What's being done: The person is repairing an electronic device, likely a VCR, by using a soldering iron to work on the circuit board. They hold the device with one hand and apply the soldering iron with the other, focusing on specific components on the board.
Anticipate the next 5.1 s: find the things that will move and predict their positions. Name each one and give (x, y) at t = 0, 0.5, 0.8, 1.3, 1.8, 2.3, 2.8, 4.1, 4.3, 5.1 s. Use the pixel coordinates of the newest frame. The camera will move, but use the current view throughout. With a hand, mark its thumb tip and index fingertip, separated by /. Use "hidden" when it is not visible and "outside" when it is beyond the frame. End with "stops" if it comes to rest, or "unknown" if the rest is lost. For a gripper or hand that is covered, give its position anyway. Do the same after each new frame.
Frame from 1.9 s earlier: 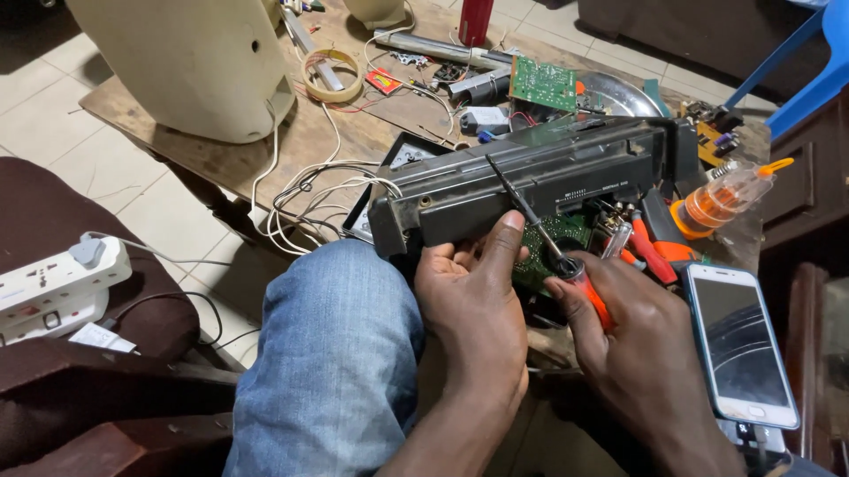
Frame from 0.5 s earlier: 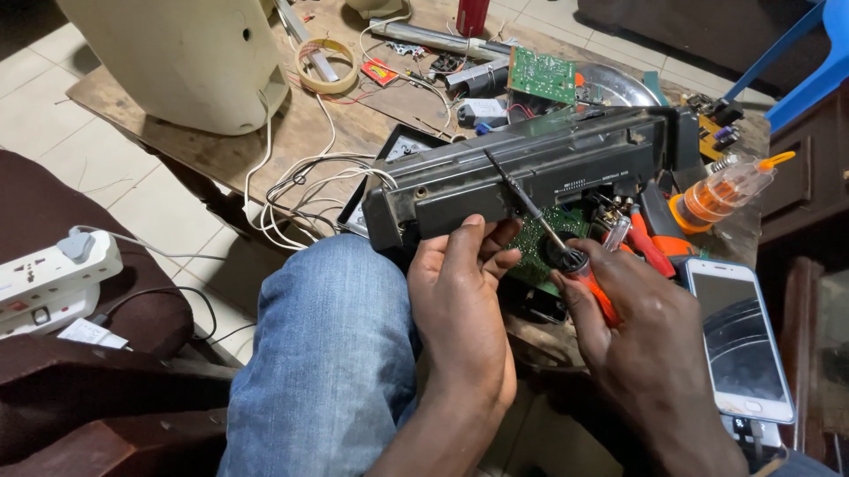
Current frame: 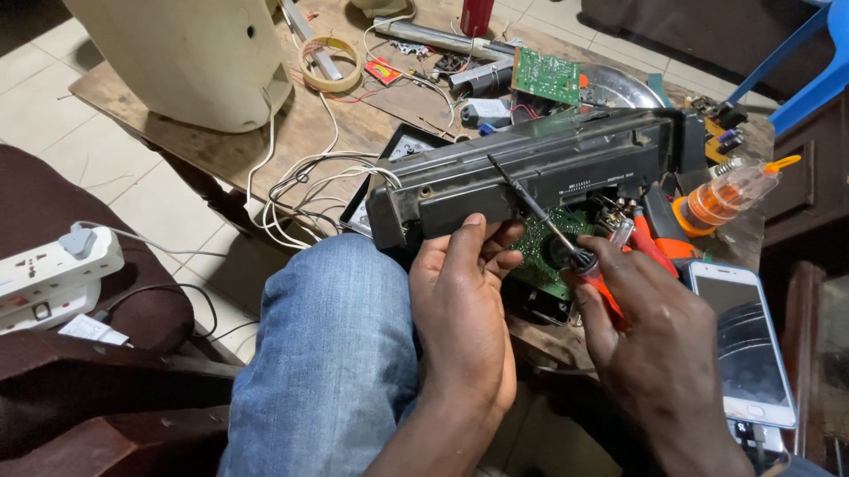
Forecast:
red-handled soldering iron: (584, 262) (592, 261) (597, 262) (601, 262) (607, 268) (624, 291) (620, 288) (642, 294) (657, 298) (622, 288)
left hand: (475, 221)/(484, 225) (479, 219)/(484, 227) (477, 219)/(480, 228) (478, 217)/(480, 225) (492, 215)/(478, 228) (500, 213)/(485, 219) (499, 214)/(487, 221) (507, 209)/(505, 210) (507, 210)/(499, 212) (506, 217)/(498, 211)
right hand: (584, 281)/(587, 238) (597, 282)/(593, 234) (604, 283)/(597, 235) (604, 285)/(599, 238) (609, 291)/(607, 245) (621, 312)/(618, 272) (617, 311)/(620, 270) (648, 323)/(649, 275) (661, 321)/(655, 278) (620, 311)/(621, 266)

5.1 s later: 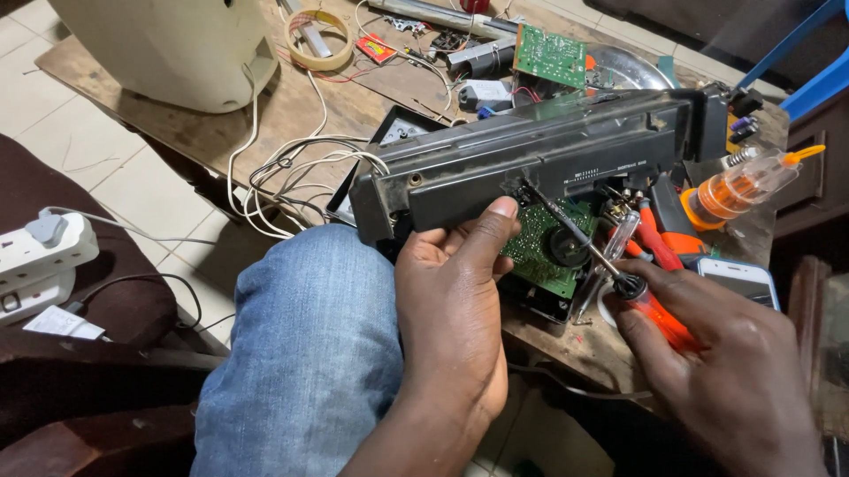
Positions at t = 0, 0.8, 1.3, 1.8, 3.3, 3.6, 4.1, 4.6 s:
left hand: (504, 208)/(495, 201) (511, 203)/(499, 186) (511, 200)/(497, 181) (511, 200)/(499, 184) (506, 200)/(502, 191) (505, 198)/(505, 195) (514, 202)/(501, 186) (511, 202)/(499, 187)

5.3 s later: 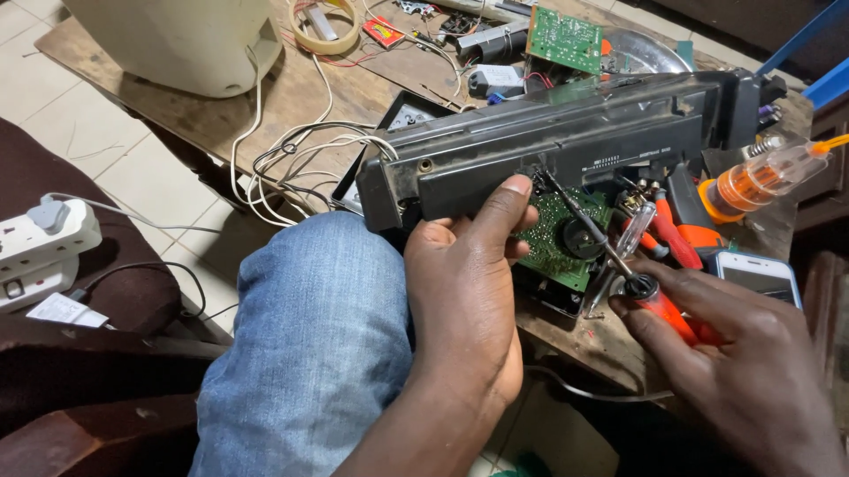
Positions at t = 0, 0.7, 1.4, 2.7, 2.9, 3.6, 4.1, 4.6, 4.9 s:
red-handled soldering iron: (641, 288) (658, 295) (642, 295) (648, 302) (649, 304) (650, 307) (656, 308) (657, 316) (655, 320)
left hand: (520, 185)/(513, 181) (521, 184)/(515, 189) (515, 185)/(501, 190) (510, 180)/(500, 194) (511, 182)/(497, 195) (505, 175)/(489, 205) stops
right hand: (637, 314)/(637, 258) (650, 322)/(658, 267) (635, 323)/(647, 277) (655, 324)/(646, 281) (652, 326)/(650, 284) (656, 331)/(645, 288) (657, 327)/(647, 285) (659, 347)/(660, 287) (653, 352)/(657, 290)

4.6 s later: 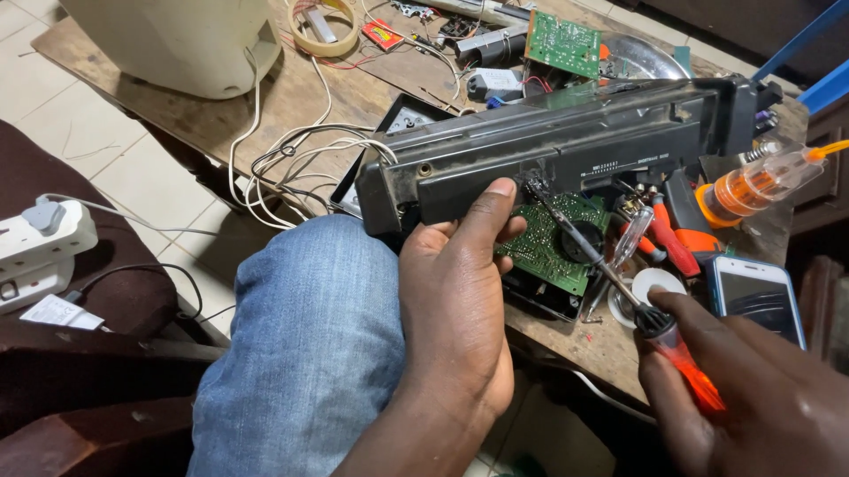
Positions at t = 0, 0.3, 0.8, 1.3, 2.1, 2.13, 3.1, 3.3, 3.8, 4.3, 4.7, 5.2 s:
red-handled soldering iron: (653, 322) (651, 326) (650, 328) (607, 323) (605, 292) (609, 289) (608, 273) (656, 269) (638, 167) (627, 160) (637, 168) (641, 159)
left hand: (504, 184)/(488, 213) (504, 185)/(484, 215) (503, 185)/(484, 215) (507, 185)/(506, 200) (506, 193)/(518, 199) (506, 193)/(518, 200) (508, 196)/(516, 205) (512, 196)/(515, 204) (506, 207)/(516, 225) (507, 208)/(519, 225) (511, 206)/(523, 223) (506, 207)/(515, 222)
right hand: (655, 353)/(656, 293) (649, 358)/(653, 296) (652, 359)/(648, 303) (588, 353)/(613, 306) (590, 314)/(604, 263) (589, 310)/(603, 264) (585, 287)/(594, 270) (616, 278)/(618, 279) (561, 187)/(584, 165) (561, 175)/(582, 159) (575, 179)/(596, 162) (561, 186)/(582, 169)

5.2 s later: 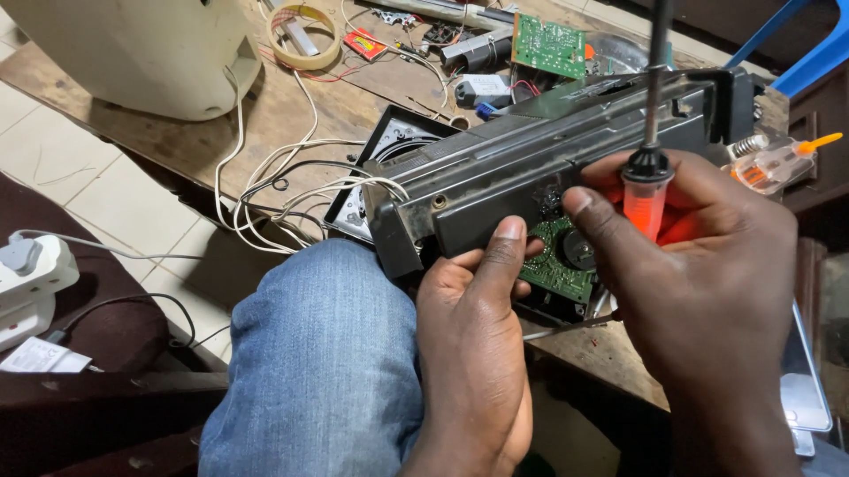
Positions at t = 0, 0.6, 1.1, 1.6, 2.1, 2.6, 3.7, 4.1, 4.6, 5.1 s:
black plastic electronic device: (553, 166) (552, 165) (554, 163) (560, 165) (558, 166) (559, 161) (558, 146) (558, 147) (558, 149) (553, 163)
red-handled soldering iron: (646, 168) (659, 169) (654, 165) (663, 176) (652, 187) (596, 257) (592, 283) (591, 286) (622, 296) (613, 279)
left hand: (509, 221)/(519, 235) (524, 222)/(527, 217) (531, 216)/(537, 216) (553, 208)/(535, 182) (538, 210)/(537, 195) (540, 209)/(536, 197) (553, 204)/(546, 194) (551, 207)/(541, 192) (552, 208)/(543, 183) (527, 212)/(539, 220)
right hand: (565, 198)/(585, 180) (565, 191)/(588, 188) (565, 191)/(588, 185) (582, 196)/(598, 198) (578, 207)/(591, 208) (577, 280)/(561, 296) (576, 305)/(568, 276) (571, 310)/(577, 270) (601, 318)/(591, 328) (591, 303)/(591, 270)

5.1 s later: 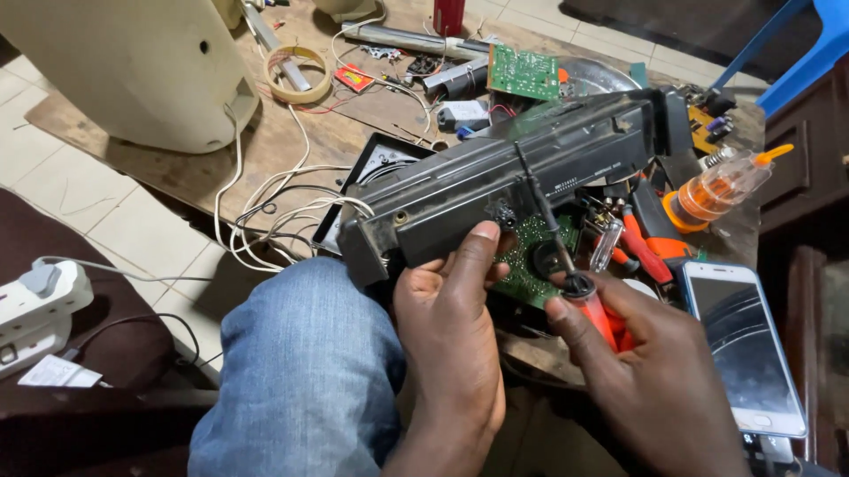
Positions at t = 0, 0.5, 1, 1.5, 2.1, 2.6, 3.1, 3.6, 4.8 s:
red-handled soldering iron: (577, 286) (580, 288) (615, 281) (603, 266) (552, 261) (564, 260) (625, 308) (647, 350) (634, 352)
left hand: (488, 225)/(500, 233) (496, 232)/(507, 232) (500, 238)/(504, 234) (495, 240)/(495, 233) (492, 236)/(502, 235) (495, 234)/(492, 239) (484, 241)/(492, 236) stops
right hand: (556, 310)/(559, 279) (558, 307)/(574, 322) (585, 297)/(596, 344) (542, 267)/(537, 263) (513, 260)/(511, 234) (518, 269)/(518, 234) (615, 331)/(614, 369) (637, 372)/(652, 425) (625, 372)/(651, 441)

